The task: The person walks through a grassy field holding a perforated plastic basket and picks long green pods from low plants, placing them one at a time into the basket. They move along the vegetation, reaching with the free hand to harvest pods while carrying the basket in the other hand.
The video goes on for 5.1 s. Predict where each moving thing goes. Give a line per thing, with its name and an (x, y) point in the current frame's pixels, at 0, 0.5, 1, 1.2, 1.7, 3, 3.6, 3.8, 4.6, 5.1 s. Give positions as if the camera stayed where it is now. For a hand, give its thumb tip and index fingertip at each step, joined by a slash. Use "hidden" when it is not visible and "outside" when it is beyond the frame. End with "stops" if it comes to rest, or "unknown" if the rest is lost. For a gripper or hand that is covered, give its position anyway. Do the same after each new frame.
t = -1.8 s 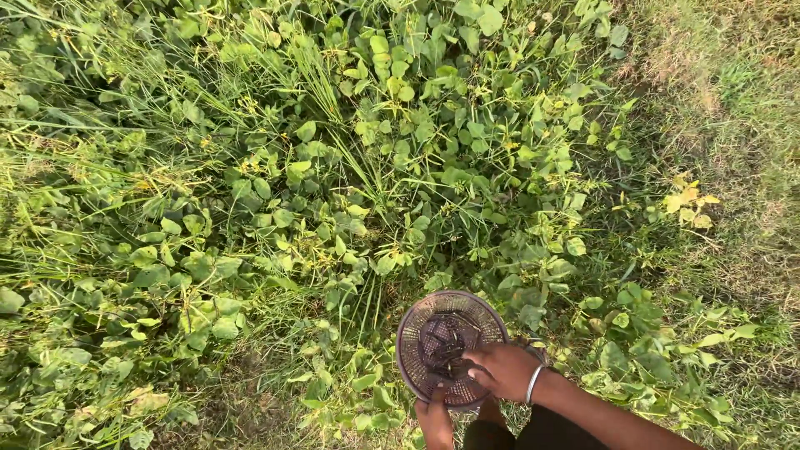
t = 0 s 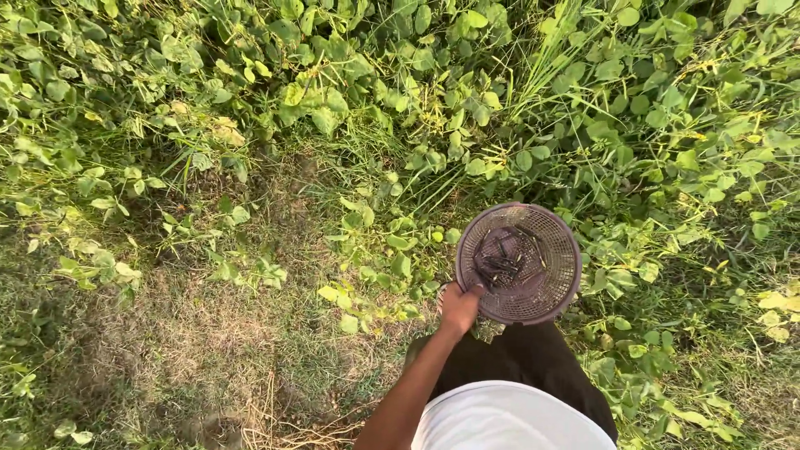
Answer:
purple perforated plastic basket: (516, 264) (476, 254) (458, 222) (453, 193) (431, 167) (436, 151) (442, 173) (445, 185) (418, 123) (397, 137)
left hand: (478, 286)/(483, 290) (446, 284)/(451, 286) (432, 251)/(438, 258) (430, 223)/(437, 224) (415, 192)/(419, 197) (424, 175)/(428, 177) (420, 194)/(415, 200) (417, 202)/(413, 202) (394, 140)/(384, 150) (369, 149)/(368, 157)

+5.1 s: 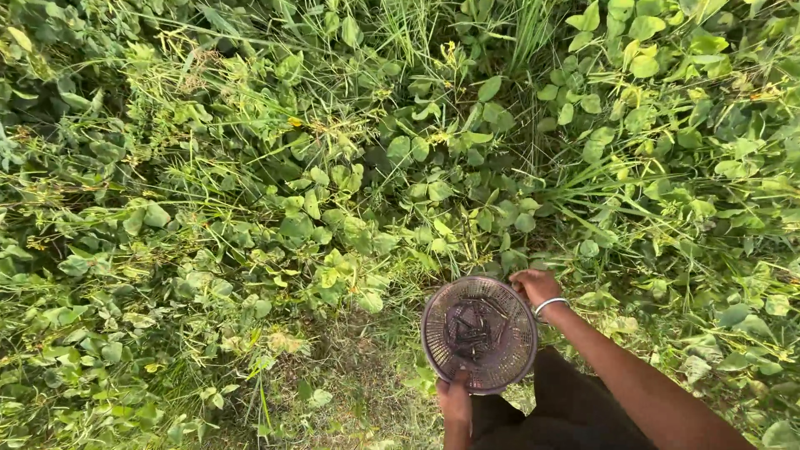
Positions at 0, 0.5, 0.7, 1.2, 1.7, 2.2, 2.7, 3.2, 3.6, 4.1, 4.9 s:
purple perforated plastic basket: (479, 334) (453, 351) (450, 352) (455, 338) (465, 330) (471, 312) (465, 325) (477, 324) (466, 315) (460, 321) (454, 337)
left hand: (461, 369)/(458, 367) (429, 380)/(429, 380) (424, 379)/(426, 378) (430, 365)/(432, 361) (440, 357)/(445, 348) (443, 340)/(440, 334) (442, 354)/(439, 352) (454, 348)/(449, 344) (442, 340)/(439, 334) (440, 351)/(439, 342) (433, 360)/(430, 357)
right hand: (514, 274)/(510, 279) (478, 248)/(474, 237) (470, 237)/(453, 222) (478, 251)/(486, 251) (493, 273)/(491, 269) (500, 277)/(494, 271) (487, 232)/(464, 216) (500, 237)/(503, 232) (501, 252)/(501, 247) (478, 315)/(474, 302) (465, 230)/(468, 230)

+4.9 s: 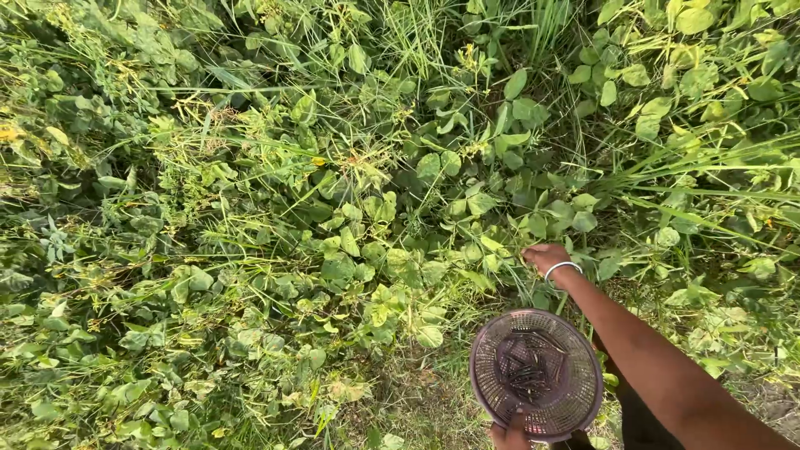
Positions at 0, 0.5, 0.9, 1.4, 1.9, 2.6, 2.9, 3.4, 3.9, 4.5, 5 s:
purple perforated plastic basket: (535, 374) (491, 326) (488, 286) (467, 295) (467, 313) (487, 320) (490, 322) (485, 319) (461, 317) (460, 331) (461, 330)
left hand: (517, 406)/(511, 400) (486, 368)/(483, 366) (486, 331)/(476, 328) (472, 343)/(460, 344) (472, 358)/(468, 351) (485, 365)/(474, 365) (490, 369)/(481, 364) (487, 369)/(474, 365) (469, 361)/(459, 361) (464, 377)/(458, 378) (466, 369)/(463, 376)
right hand: (524, 251)/(526, 251) (549, 238)/(549, 242) (524, 315)/(517, 293) (572, 260)/(564, 256) (528, 278)/(537, 269) (559, 280)/(556, 285) (560, 279)/(556, 284) (565, 323)/(559, 319) (562, 296)/(552, 288) (521, 272)/(526, 270) (553, 274)/(555, 279)

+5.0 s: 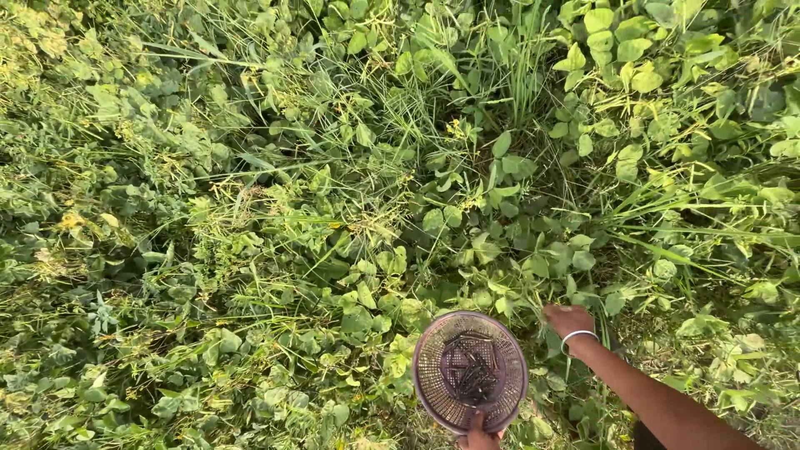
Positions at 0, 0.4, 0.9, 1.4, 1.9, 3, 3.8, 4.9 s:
purple perforated plastic basket: (470, 371) (479, 371) (469, 361) (478, 372) (489, 375) (502, 371) (503, 379) (487, 377)
left hand: (477, 409)/(476, 418) (484, 416)/(480, 420) (478, 403)/(475, 408) (488, 417)/(485, 428) (492, 417)/(488, 418) (497, 408)/(492, 409) (497, 412)/(494, 418) (487, 408)/(484, 414)
right hand: (548, 310)/(551, 315) (521, 364)/(520, 355) (536, 322)/(530, 316) (519, 294)/(517, 298) (561, 303)/(557, 307) (556, 335)/(552, 337) (557, 357)/(553, 359) (536, 315)/(537, 322)

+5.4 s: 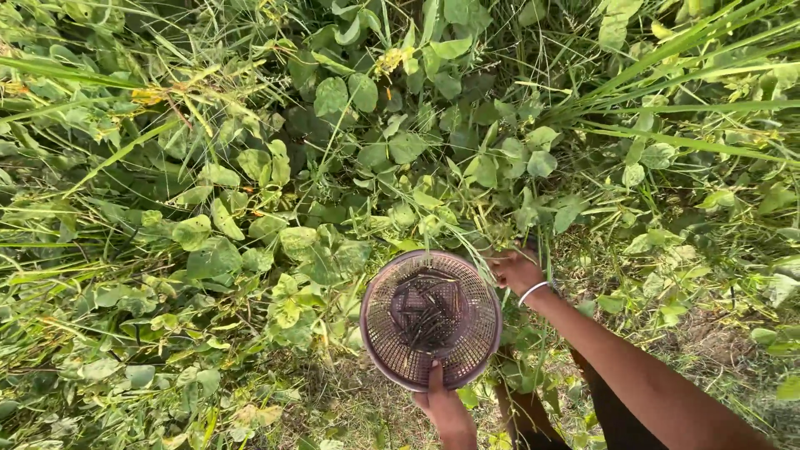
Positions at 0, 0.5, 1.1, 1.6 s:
right hand: (492, 265)/(488, 263) (484, 329)/(477, 327) (491, 253)/(488, 254) (501, 246)/(495, 250)

